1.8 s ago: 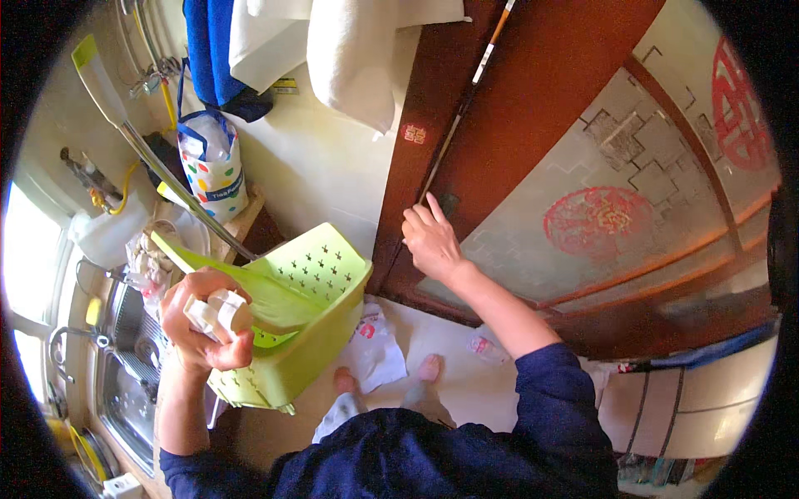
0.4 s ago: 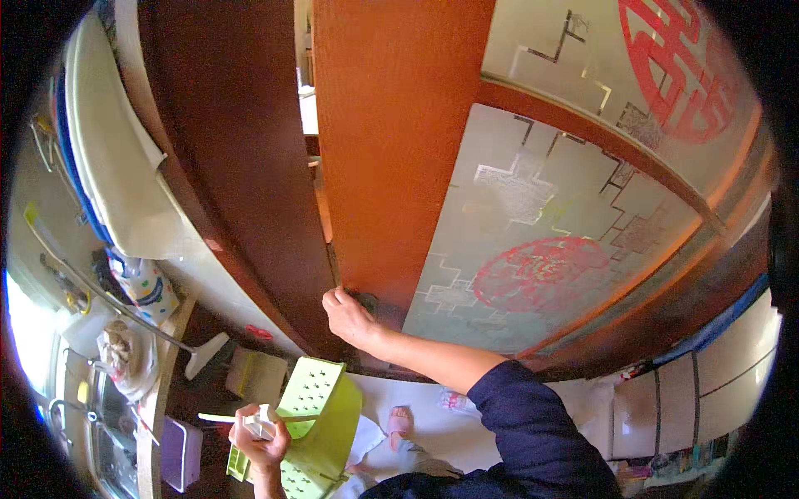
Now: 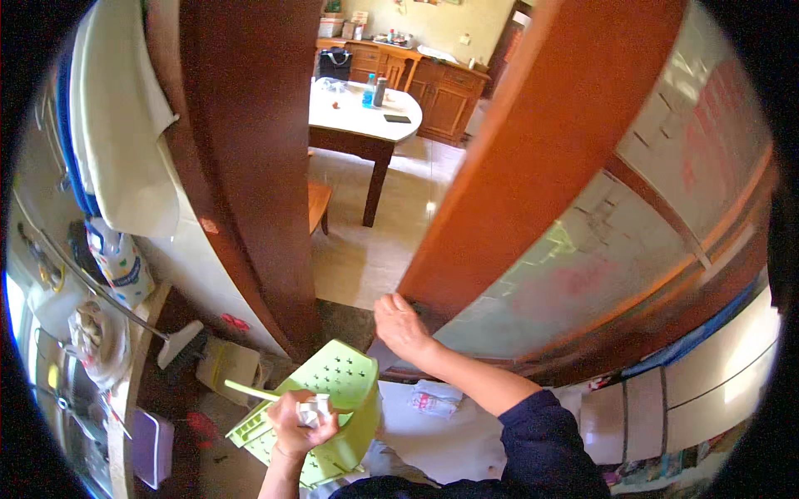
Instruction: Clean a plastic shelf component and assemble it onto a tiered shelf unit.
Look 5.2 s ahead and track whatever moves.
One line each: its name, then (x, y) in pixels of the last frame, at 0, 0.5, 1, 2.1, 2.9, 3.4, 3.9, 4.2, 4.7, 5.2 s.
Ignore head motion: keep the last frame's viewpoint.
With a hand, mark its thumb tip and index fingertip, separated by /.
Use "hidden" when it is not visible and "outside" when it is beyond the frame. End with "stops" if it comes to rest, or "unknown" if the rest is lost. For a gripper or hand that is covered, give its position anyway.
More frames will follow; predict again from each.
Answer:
green perforated plastic basket: (318, 412) (350, 391) (374, 367) (474, 313) (459, 223) (463, 199) (474, 189) stops
flat green plastic tray: (256, 392) (325, 359) (355, 339) (434, 275) (437, 191) (440, 166) (450, 154) stops
bunch of white plastic clips: (313, 410) (392, 398) (416, 384) (474, 311) (466, 224) (467, 196) (475, 184) stops
wooden sliding door with frosted glass: (562, 249) (608, 280) (619, 305) (648, 366) (618, 429) (585, 450) (562, 466) (557, 464) (557, 473) (566, 463)
left hand: (336, 413)/(310, 397) (405, 403)/(387, 385) (426, 391)/(412, 369) (491, 316)/(475, 296) (479, 232)/(470, 218) (480, 203)/(469, 192) (488, 191)/(478, 180) stops
right hand: (387, 324)/(389, 314) (447, 330)/(450, 327) (459, 336)/(465, 334) (482, 350)/(487, 349) (480, 362)/(486, 371) (475, 374)/(479, 375) (477, 392)/(483, 396) (476, 390)/(482, 393) (467, 391)/(470, 394) (474, 384)/(481, 386)

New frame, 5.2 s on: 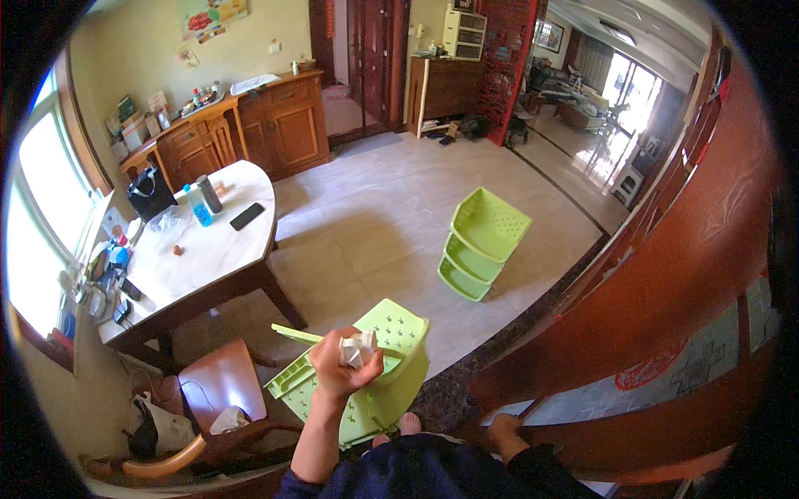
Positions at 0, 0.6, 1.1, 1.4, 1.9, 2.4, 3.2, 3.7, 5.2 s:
green perforated plastic basket: (362, 372) (326, 390) (316, 399) (315, 400) (316, 417) (310, 410) (317, 364) (411, 286) (383, 250)
flat green plastic tray: (300, 336) (276, 348) (279, 346) (272, 347) (275, 361) (284, 353) (290, 314) (415, 271) (405, 252)
bunch of white plastic clips: (358, 351) (341, 354) (350, 343) (340, 338) (342, 378) (346, 384) (349, 340) (427, 321) (419, 337)
wooden sliding door with frosted glass: (612, 443) (612, 412) hidden hidden hidden hidden hidden hidden hidden
left hand: (378, 348)/(357, 337) (363, 352)/(339, 338) (365, 344)/(342, 333) (357, 340)/(333, 329) (362, 383)/(344, 368) (364, 396)/(347, 378) (361, 346)/(345, 330) (439, 333)/(430, 306) (432, 342)/(424, 313)
right hand: (489, 426)/(497, 421) (490, 438)/(499, 426) (518, 427)/(525, 426) (507, 425)/(511, 425) (481, 492)/(484, 490) outside (460, 450)/(465, 444) (462, 314)/(426, 335) (436, 304)/(416, 303)

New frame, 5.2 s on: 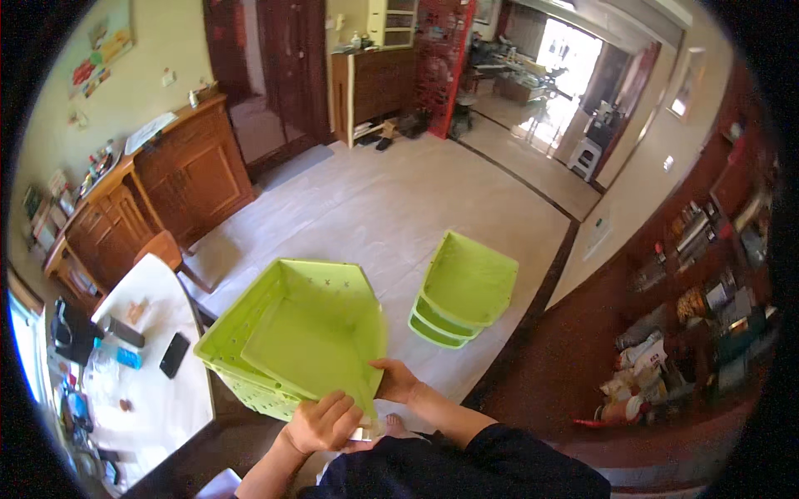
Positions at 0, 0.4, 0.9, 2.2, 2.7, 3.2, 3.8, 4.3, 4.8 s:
green perforated plastic basket: (293, 337) (277, 349) (262, 361) (187, 407) (163, 402) (148, 408) (138, 401) (137, 387) (138, 377)
flat green plastic tray: (312, 347) (287, 350) (253, 373) (183, 416) (163, 412) (150, 418) (139, 408) (137, 394) (137, 382)
bunch of white plastic clips: (360, 433) (370, 430) (371, 417) (217, 483) (217, 495) outside outside outside outside
left hand: (376, 432)/(355, 409) (375, 433)/(355, 408) (372, 424)/(351, 406) (224, 471)/(212, 475) (224, 485)/(212, 486) (217, 498)/(208, 498) (182, 494)/(177, 496) (178, 496)/(172, 498) (173, 489)/(171, 493)
right hand: (372, 363)/(352, 366) (372, 362)/(350, 367) (369, 355)/(350, 353) (247, 419)/(245, 417) (226, 437)/(225, 430) (205, 463)/(210, 455) (188, 455)/(193, 453) (183, 439)/(185, 437) (179, 425)/(183, 423)

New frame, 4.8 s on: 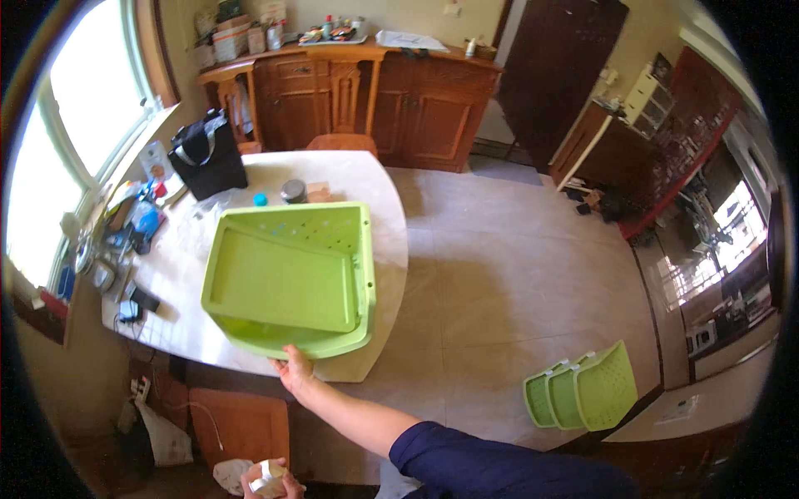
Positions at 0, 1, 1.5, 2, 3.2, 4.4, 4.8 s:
green perforated plastic basket: (293, 281) (277, 254) (278, 253) (278, 253) (278, 253) hidden hidden
flat green plastic tray: (282, 282) (268, 256) (266, 257) (266, 257) (266, 257) hidden hidden
bunch of white plastic clips: (268, 479) (257, 454) (253, 445) (313, 449) (389, 357) (444, 133) (457, 109)
left hand: (283, 467)/(273, 469) (263, 465)/(248, 463) (266, 442)/(266, 443) (304, 438)/(317, 428) (396, 343)/(394, 341) (448, 127)/(445, 132) (459, 105)/(458, 108)
right hand: (283, 344)/(286, 342) (267, 319)/(271, 319) (254, 394)/(248, 400) (311, 443)/(292, 434) (404, 333)/(382, 329) (513, 136)/(507, 137) (519, 119)/(515, 120)

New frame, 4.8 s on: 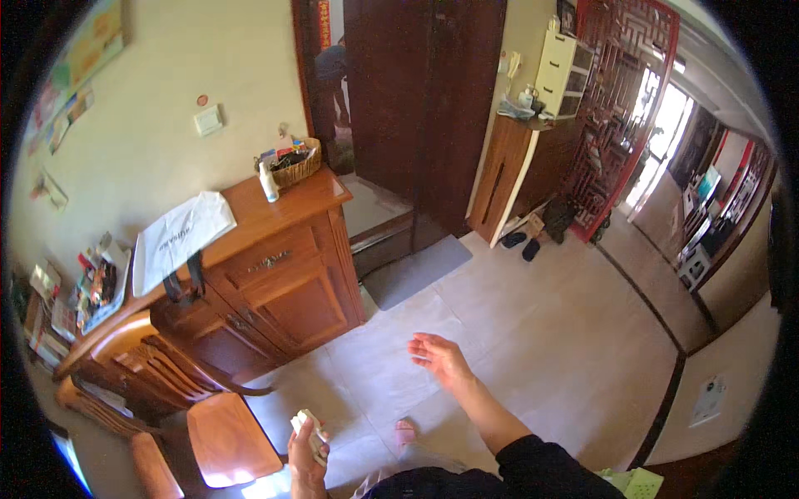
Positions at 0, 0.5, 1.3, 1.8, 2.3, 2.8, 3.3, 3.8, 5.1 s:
bunch of white plastic clips: (310, 433) (293, 330) (301, 281) (303, 270) (315, 275) (337, 270) (357, 273) (382, 310) outside
left hand: (307, 421)/(309, 418) (292, 320)/(295, 322) (304, 270)/(305, 273) (307, 261)/(306, 268) (318, 264)/(320, 269) (342, 261)/(344, 265) (365, 265)/(367, 270) (390, 307)/(396, 308) outside
right hand: (426, 342)/(417, 337) (404, 238)/(397, 237) (377, 186)/(374, 184) (370, 169)/(365, 167) (384, 176)/(379, 173) (423, 198)/(418, 195) (463, 232)/(460, 228) (485, 336)/(484, 330) outside

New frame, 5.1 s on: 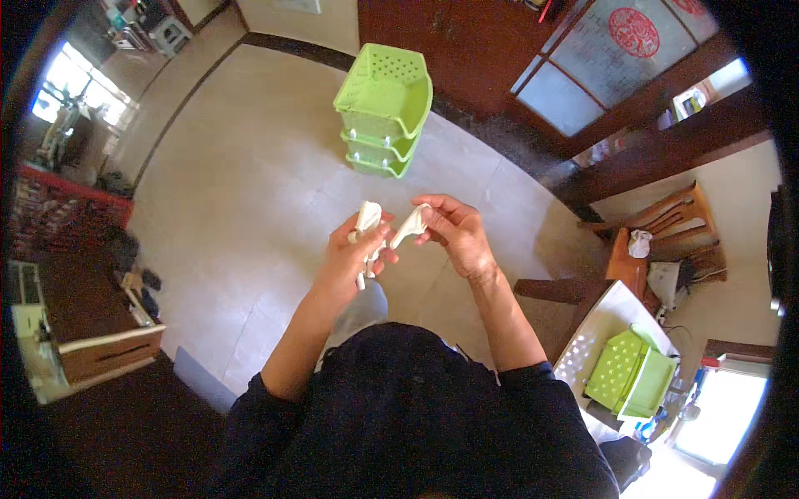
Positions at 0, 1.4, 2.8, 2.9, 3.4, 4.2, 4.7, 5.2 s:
bunch of white plastic clips: (367, 231) (374, 135) (377, 130) (376, 129) (377, 127) (388, 132) hidden hidden
white plastic clip: (409, 226) (408, 50) (383, 49) (383, 49) (377, 47) (384, 47) stops
left hand: (385, 229)/(389, 221) (380, 125)/(376, 136) (381, 131)/(382, 136) (381, 130)/(382, 136) (383, 128)/(380, 133) (390, 123)/(381, 132) (389, 135)/(387, 144) (390, 134)/(389, 143)
right hand: (424, 214)/(417, 208) (408, 49)/(408, 50) (394, 46)/(387, 47) (396, 46)/(386, 47) (393, 49)/(381, 52) (427, 50)/(420, 47) (424, 52)/(416, 51) (429, 57)/(418, 59)

